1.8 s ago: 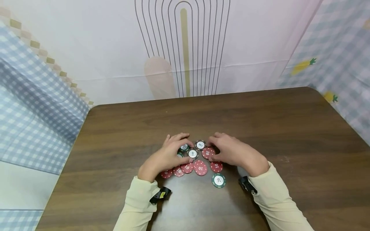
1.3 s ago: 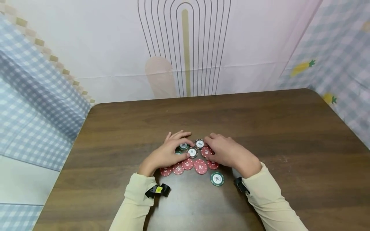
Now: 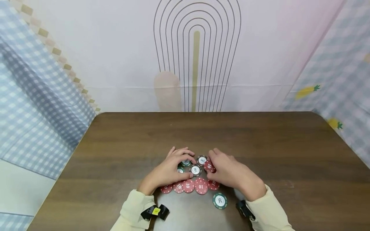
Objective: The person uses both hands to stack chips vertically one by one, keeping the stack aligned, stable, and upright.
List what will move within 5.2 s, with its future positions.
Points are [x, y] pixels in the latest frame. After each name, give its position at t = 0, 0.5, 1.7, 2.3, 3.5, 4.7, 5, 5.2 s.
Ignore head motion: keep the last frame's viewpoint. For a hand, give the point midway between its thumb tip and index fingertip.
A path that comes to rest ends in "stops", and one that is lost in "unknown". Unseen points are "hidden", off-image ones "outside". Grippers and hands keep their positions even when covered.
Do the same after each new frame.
red poker chip: [209, 167] [203, 162] [195, 170] [194, 171] [194, 171] [194, 171] hidden hidden
red poker chip: hidden hidden hidden hidden [208, 169] [201, 167] [197, 170] [195, 171]
right hand: [210, 169] [205, 165] [196, 168] [202, 163] [209, 165] [203, 169] [200, 170] [197, 171]

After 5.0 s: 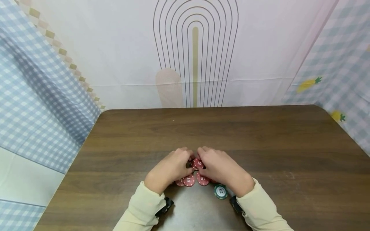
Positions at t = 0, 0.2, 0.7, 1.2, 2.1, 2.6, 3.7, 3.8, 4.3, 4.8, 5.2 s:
black poker chip: [204, 153] [204, 153] [204, 153] [204, 153] [204, 153] [209, 156] [210, 159] [210, 158] [202, 161] [196, 164] [195, 165]
right hand: [202, 163] [199, 164] [198, 165] [201, 163] [205, 153] [210, 156] [213, 159] [212, 159] [203, 162] [198, 164] [198, 167]

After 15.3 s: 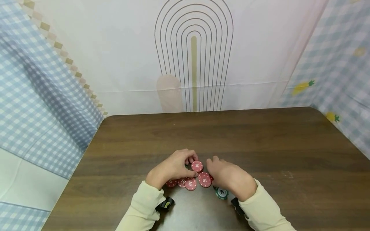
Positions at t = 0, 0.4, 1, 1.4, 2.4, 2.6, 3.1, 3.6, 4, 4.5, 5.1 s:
red poker chip: [213, 178] [213, 179] [212, 175] [209, 170] [193, 166] [194, 167] [197, 166] stops
right hand: [212, 177] [213, 178] [213, 175] [211, 168] [195, 163] [196, 164] [203, 167] [216, 185] [219, 189] stops

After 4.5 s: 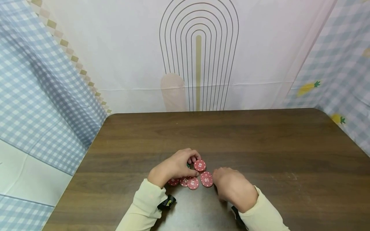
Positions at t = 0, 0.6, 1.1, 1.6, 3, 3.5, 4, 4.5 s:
green poker chip: hidden hidden [217, 183] hidden [198, 163] stops
right hand: [223, 189] [222, 191] [219, 181] [211, 171] [201, 164] [203, 164] [212, 166] [208, 177]

